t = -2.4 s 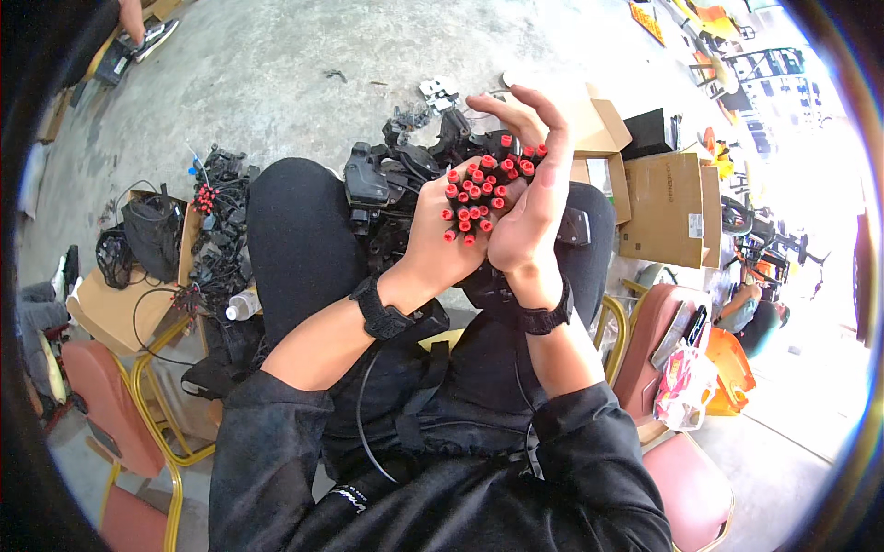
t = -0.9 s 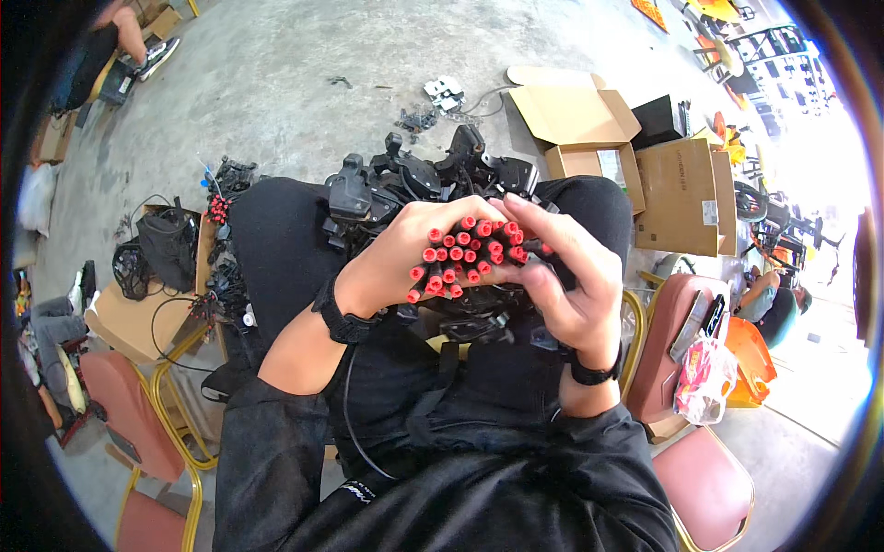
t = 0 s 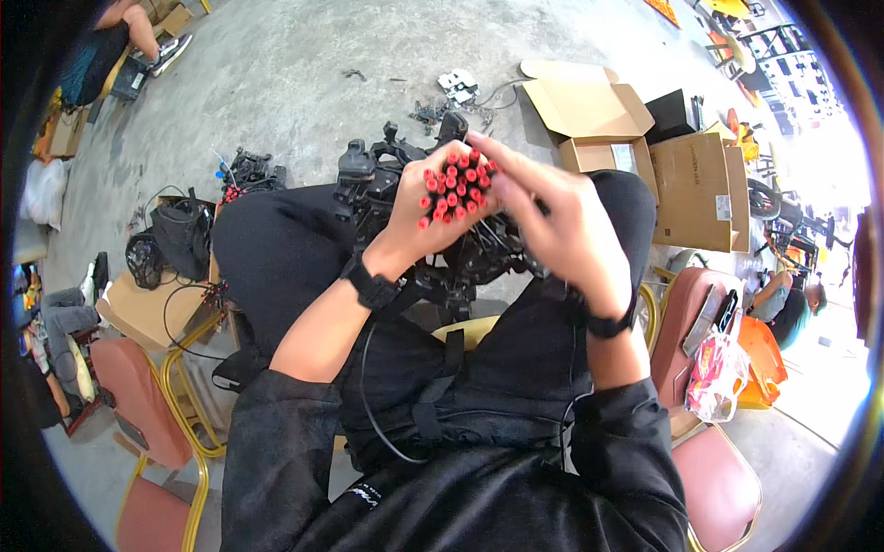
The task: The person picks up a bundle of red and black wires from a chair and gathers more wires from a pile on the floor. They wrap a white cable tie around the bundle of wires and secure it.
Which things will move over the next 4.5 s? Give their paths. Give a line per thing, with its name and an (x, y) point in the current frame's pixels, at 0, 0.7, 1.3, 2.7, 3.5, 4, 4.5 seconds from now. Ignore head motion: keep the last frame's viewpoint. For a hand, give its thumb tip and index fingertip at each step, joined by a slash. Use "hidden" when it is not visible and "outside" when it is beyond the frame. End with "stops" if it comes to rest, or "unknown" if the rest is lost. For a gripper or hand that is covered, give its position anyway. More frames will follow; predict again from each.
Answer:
bundle of black wires with red connectors: (457, 189) (455, 187) (446, 188) (442, 187) (441, 181) (432, 174) (437, 171)
left hand: (503, 191)/(482, 172) (469, 186)/(461, 178) (460, 186)/(453, 176) (457, 178)/(452, 177) (456, 180)/(451, 178) (443, 185)/(443, 178) (455, 180)/(454, 176)
right hand: (495, 189)/(481, 136) (470, 170)/(461, 169) (460, 177)/(459, 180) (464, 177)/(462, 179) (478, 166)/(462, 170) (453, 171)/(450, 165) (459, 171)/(454, 165)

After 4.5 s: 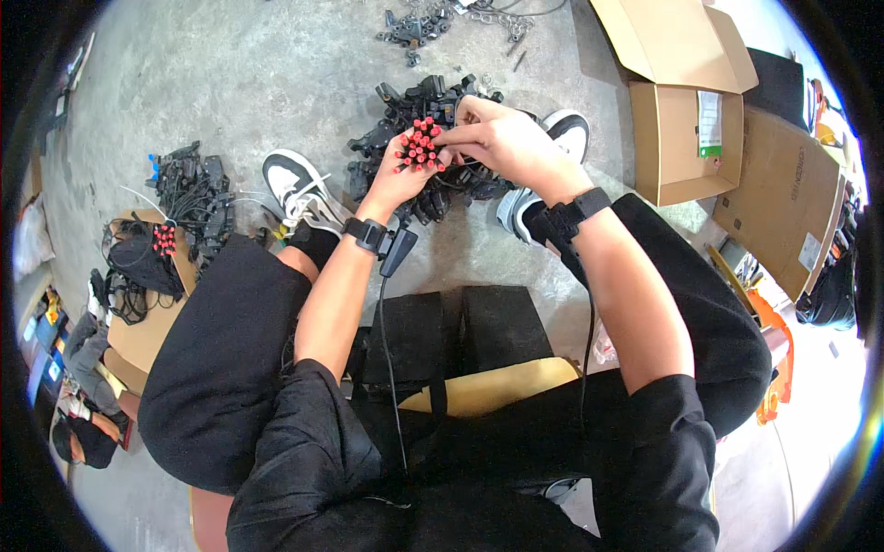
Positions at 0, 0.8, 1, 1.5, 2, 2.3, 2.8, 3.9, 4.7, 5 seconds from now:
bundle of black wires with red connectors: (421, 145) (424, 140) (428, 138) (429, 134) (420, 126) (422, 123) (426, 126) (425, 125) (435, 156) (438, 151)
left hand: (454, 152)/(452, 143) (463, 161)/(459, 159) (459, 157)/(456, 152) (459, 146)/(459, 130) (449, 138)/(453, 124) (449, 137)/(453, 123) (449, 140)/(455, 130) (453, 140)/(456, 125) (456, 156)/(454, 137) (457, 157)/(455, 139)
right hand: (459, 151)/(450, 139) (453, 155)/(451, 138) (459, 151)/(455, 138) (453, 132)/(451, 130) (435, 148)/(435, 129) (439, 140)/(441, 123) (440, 149)/(440, 137) (445, 148)/(440, 133) (445, 137)/(435, 130) (444, 148)/(432, 137)

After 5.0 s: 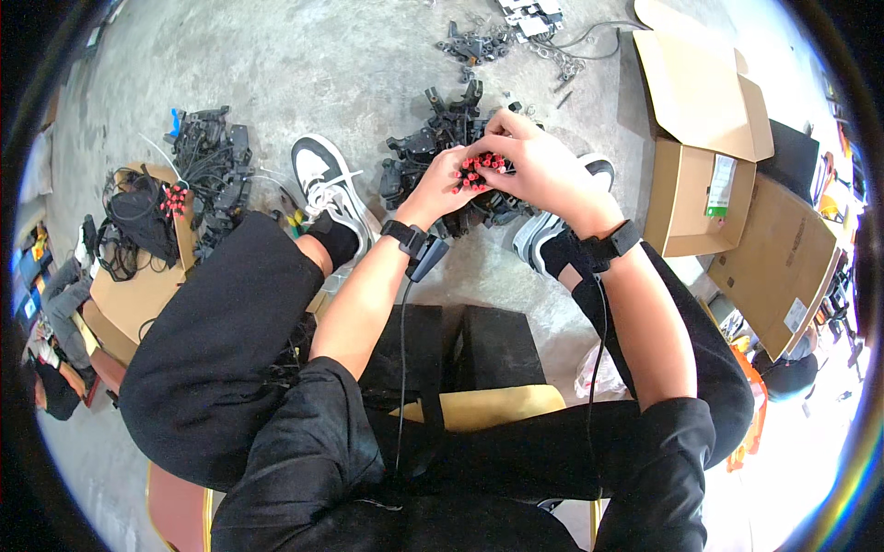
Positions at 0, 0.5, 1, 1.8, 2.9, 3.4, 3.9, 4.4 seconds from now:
right hand: (491, 170)/(481, 157) (491, 165)/(491, 160) (496, 158)/(502, 161) (485, 164)/(489, 158) (500, 145)/(496, 139) (497, 171)/(492, 159) (492, 167)/(492, 157) (490, 179)/(492, 167)

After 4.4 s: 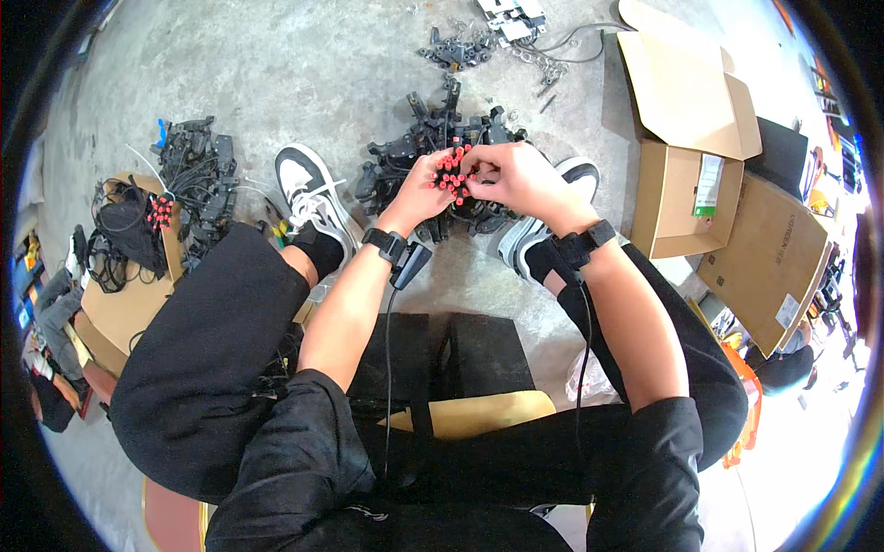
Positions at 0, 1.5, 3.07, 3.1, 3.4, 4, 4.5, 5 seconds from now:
right hand: (474, 187)/(476, 174) (484, 175)/(478, 161) (486, 172)/(480, 155) (487, 170)/(481, 153) (484, 171)/(481, 153) (480, 160)/(473, 152) stops

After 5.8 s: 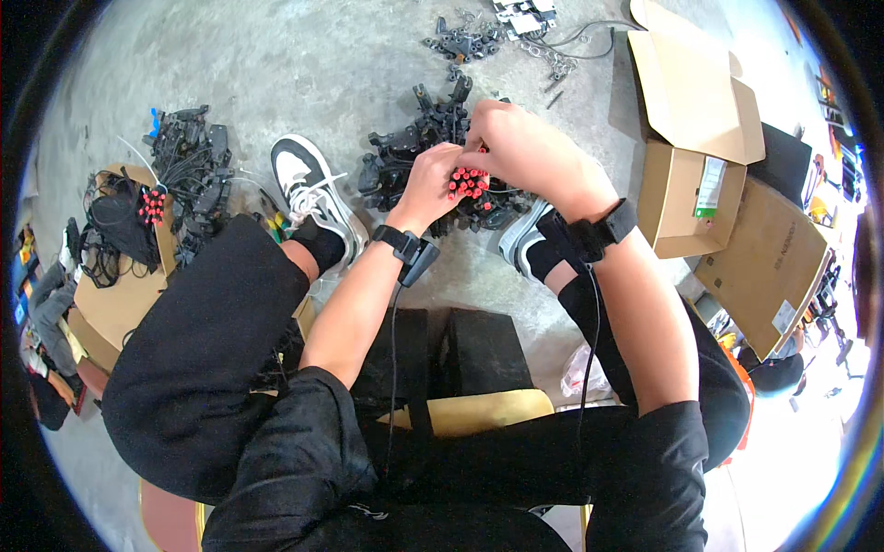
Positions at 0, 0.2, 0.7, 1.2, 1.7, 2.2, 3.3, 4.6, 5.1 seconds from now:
bundle of black wires with red connectors: (467, 179) (471, 179) (473, 176) (477, 169) (463, 161) (463, 157) stops
left hand: (474, 179)/(480, 170) (473, 174)/(482, 165) (483, 173)/(484, 163) (488, 173)/(491, 160) (485, 170)/(486, 158) (480, 168)/(483, 151) (483, 170)/(486, 156) (479, 168)/(484, 151) (485, 170)/(491, 155)
right hand: (471, 156)/(474, 144) (466, 141)/(473, 130) (461, 138)/(465, 135) (488, 143)/(496, 133) (469, 200)/(474, 136) (470, 194)/(479, 172) (472, 171)/(477, 170) (482, 181)/(484, 170) (485, 182)/(478, 173)

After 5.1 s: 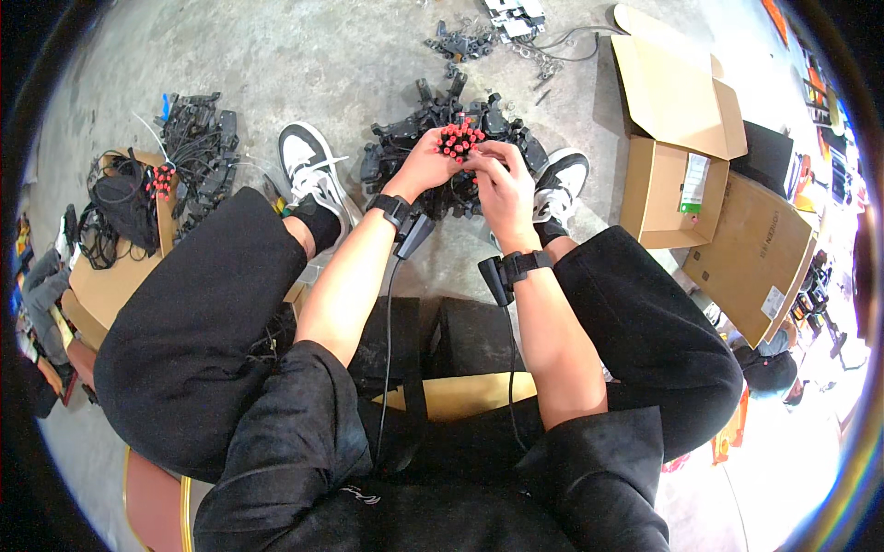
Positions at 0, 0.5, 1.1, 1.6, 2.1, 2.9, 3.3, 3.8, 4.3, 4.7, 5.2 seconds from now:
bundle of black wires with red connectors: (460, 142) (459, 141) (459, 144) (460, 144) (462, 146) (462, 148) (447, 143) (447, 143) (491, 154) (475, 172) (456, 155)
left hand: (476, 158)/(483, 144) (473, 158)/(481, 146) (473, 158)/(481, 147) (470, 157)/(478, 145) (478, 159)/(483, 146) (478, 162)/(484, 149) (477, 162)/(468, 161) (491, 153)/(487, 142) (502, 167)/(497, 149) (485, 146)/(480, 135) (474, 163)/(464, 150)
right hand: (477, 166)/(470, 157) (475, 163)/(474, 153) (470, 158)/(475, 151) (470, 157)/(481, 125) (469, 160)/(467, 126) (468, 158)/(472, 127) (448, 142)/(448, 118) (432, 124)/(446, 96) (513, 167)/(518, 153) (404, 283)/(405, 270) (331, 294)/(322, 283)

